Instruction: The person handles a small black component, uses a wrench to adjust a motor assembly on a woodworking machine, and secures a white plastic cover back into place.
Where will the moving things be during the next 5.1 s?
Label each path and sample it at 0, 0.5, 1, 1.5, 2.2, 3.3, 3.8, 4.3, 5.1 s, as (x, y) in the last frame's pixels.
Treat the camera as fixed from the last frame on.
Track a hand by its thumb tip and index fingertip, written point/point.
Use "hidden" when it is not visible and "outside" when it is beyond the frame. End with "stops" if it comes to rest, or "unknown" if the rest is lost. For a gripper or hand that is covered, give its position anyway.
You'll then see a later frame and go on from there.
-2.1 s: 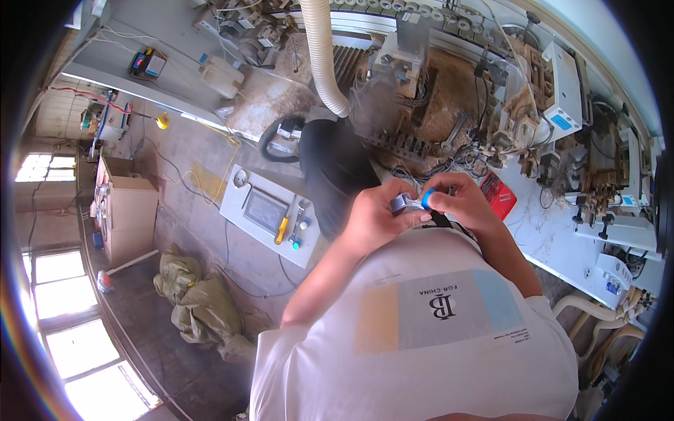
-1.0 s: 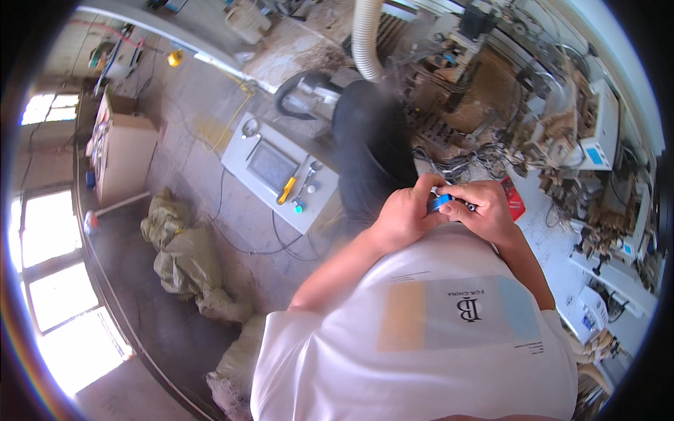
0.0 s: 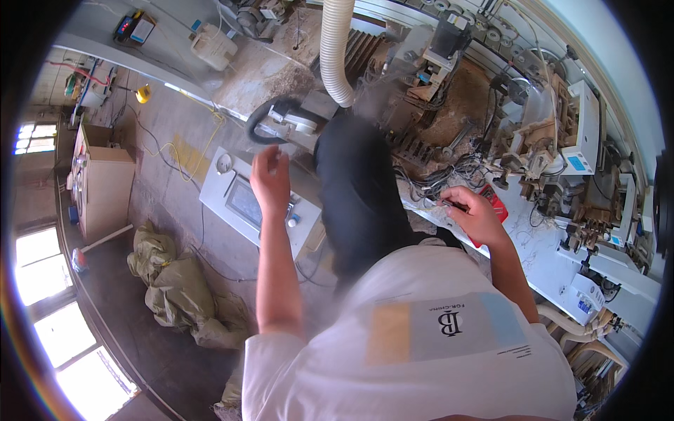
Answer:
black router bit: (455, 204) (462, 207) (459, 199) (494, 168) (498, 162) (483, 162) (487, 159) (503, 170) (512, 184)
black collet nut: hidden (407, 58) (404, 57) (462, 124) (469, 149) (470, 151) (474, 148) (485, 164) (473, 168)
left hand: (285, 156)/(277, 148) (400, 57)/(394, 44) (405, 63)/(400, 50) (464, 118)/(463, 118) (474, 140)/(468, 141) (473, 139)/(467, 143) (476, 136)/(472, 142) (475, 158)/(482, 151) (464, 161)/(474, 155)
right hand: (449, 210)/(444, 197) (456, 212)/(457, 205) (454, 207)/(457, 197) (488, 177)/(493, 160) (497, 170)/(505, 160) (477, 166)/(481, 155) (482, 166)/(486, 152) (488, 186)/(499, 163) (502, 190)/(512, 175)

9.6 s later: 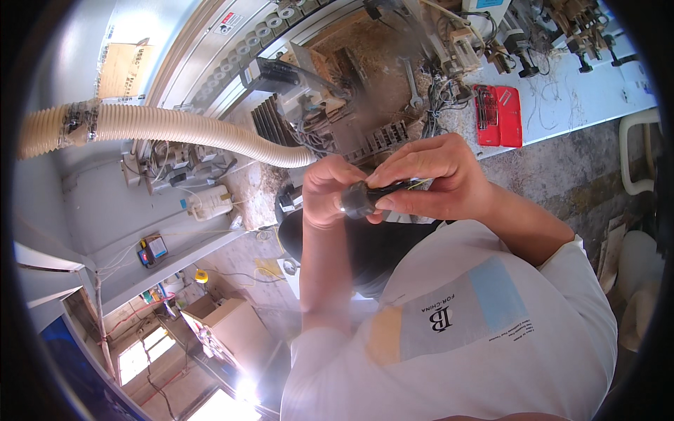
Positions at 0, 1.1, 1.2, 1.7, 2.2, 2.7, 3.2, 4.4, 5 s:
black router bit: (391, 188) (394, 190) (396, 190) (400, 188) (400, 185) (410, 188) (409, 181) (416, 174) (410, 195)
black collet nut: (356, 200) (358, 201) (359, 201) (363, 201) (365, 201) (373, 199) (378, 196) (381, 195) (376, 211)
left hand: (339, 200)/(353, 183) (354, 199)/(355, 178) (354, 199)/(355, 178) (358, 197)/(359, 179) (352, 201)/(361, 186) (359, 201)/(366, 178) (354, 206)/(371, 171) (364, 203)/(379, 167) (366, 208)/(367, 186)
right hand: (390, 201)/(380, 185) (394, 207)/(378, 185) (396, 210)/(381, 187) (398, 206)/(387, 186) (398, 204)/(388, 183) (404, 217)/(392, 188) (400, 210)/(392, 181) (413, 192)/(405, 177) (411, 212)/(400, 193)

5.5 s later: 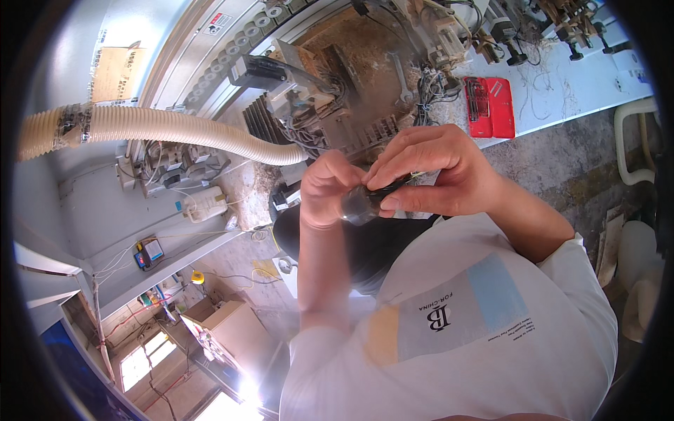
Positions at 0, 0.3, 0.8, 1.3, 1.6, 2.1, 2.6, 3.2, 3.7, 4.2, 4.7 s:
black router bit: (392, 186) (392, 185) (390, 186) (388, 183) (382, 179) (376, 162) (383, 165) (383, 173) stops
black collet nut: (359, 205) (359, 205) (357, 206) (354, 203) (353, 197) (352, 185) (358, 187) (356, 194) stops
left hand: (355, 204)/(345, 178) (350, 204)/(348, 181) (352, 209)/(342, 182) (351, 206)/(339, 181) (346, 191)/(340, 178) (348, 181)/(337, 168) (355, 183)/(345, 169) (351, 190)/(345, 175) (348, 193)/(344, 177) stops
right hand: (394, 207)/(380, 185) (393, 202)/(382, 183) (392, 208)/(377, 188) (388, 204)/(374, 183) (387, 208)/(367, 174) (381, 197)/(363, 163) (389, 182)/(375, 167) (388, 193)/(374, 174) stops

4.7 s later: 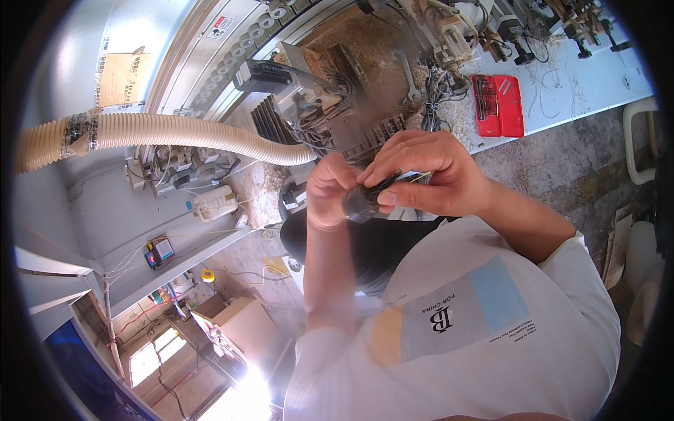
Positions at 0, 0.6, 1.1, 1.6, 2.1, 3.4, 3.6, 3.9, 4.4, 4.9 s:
black router bit: (385, 182) (383, 174) (380, 172) (375, 139) (369, 140) (367, 152) (369, 158) (364, 166) (369, 180) (371, 184)
black collet nut: (360, 202) (360, 194) (359, 194) (357, 160) (353, 162) (349, 176) (349, 182) (349, 193) (349, 204) (356, 212)
left hand: (352, 201)/(348, 183) (355, 195)/(346, 179) (355, 194)/(350, 178) (349, 173)/(353, 154) (346, 173)/(347, 149) (344, 191)/(346, 169) (343, 195)/(344, 174) (339, 204)/(339, 177) (344, 219)/(337, 177) (353, 225)/(350, 194)
right hand: (387, 203)/(376, 184) (390, 202)/(373, 176) (381, 210)/(360, 172) (370, 170)/(354, 148) (366, 177)/(350, 150) (364, 194)/(349, 162) (366, 199)/(349, 165) (365, 206)/(349, 171) (370, 209)/(355, 183) (371, 209)/(360, 190)

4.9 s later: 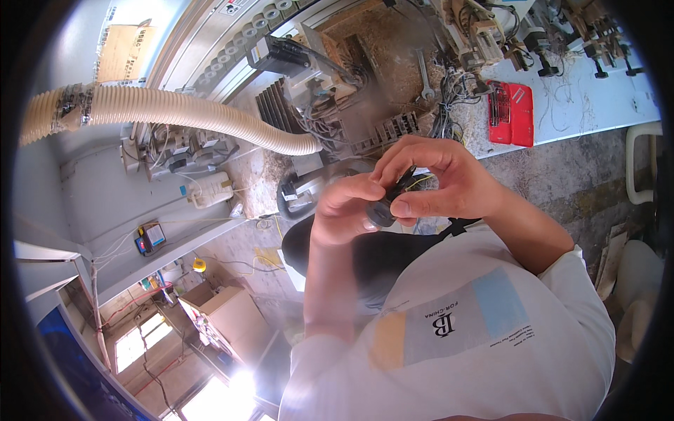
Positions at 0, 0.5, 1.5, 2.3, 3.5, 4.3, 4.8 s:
black router bit: (402, 183) (405, 187) (407, 189) (410, 189) (409, 192) (401, 185) (416, 194)
left hand: (376, 226)/(378, 192) (377, 230)/(381, 199) (376, 231)/(380, 202) (378, 231)/(383, 203) (378, 233)/(382, 205) (379, 224)/(377, 194) (382, 232)/(384, 199)
right hand: (400, 210)/(390, 188) (413, 196)/(402, 189) (410, 202)/(402, 190) (415, 205)/(406, 191) (413, 208)/(407, 194) (410, 228)/(391, 183) (406, 238)/(393, 197)

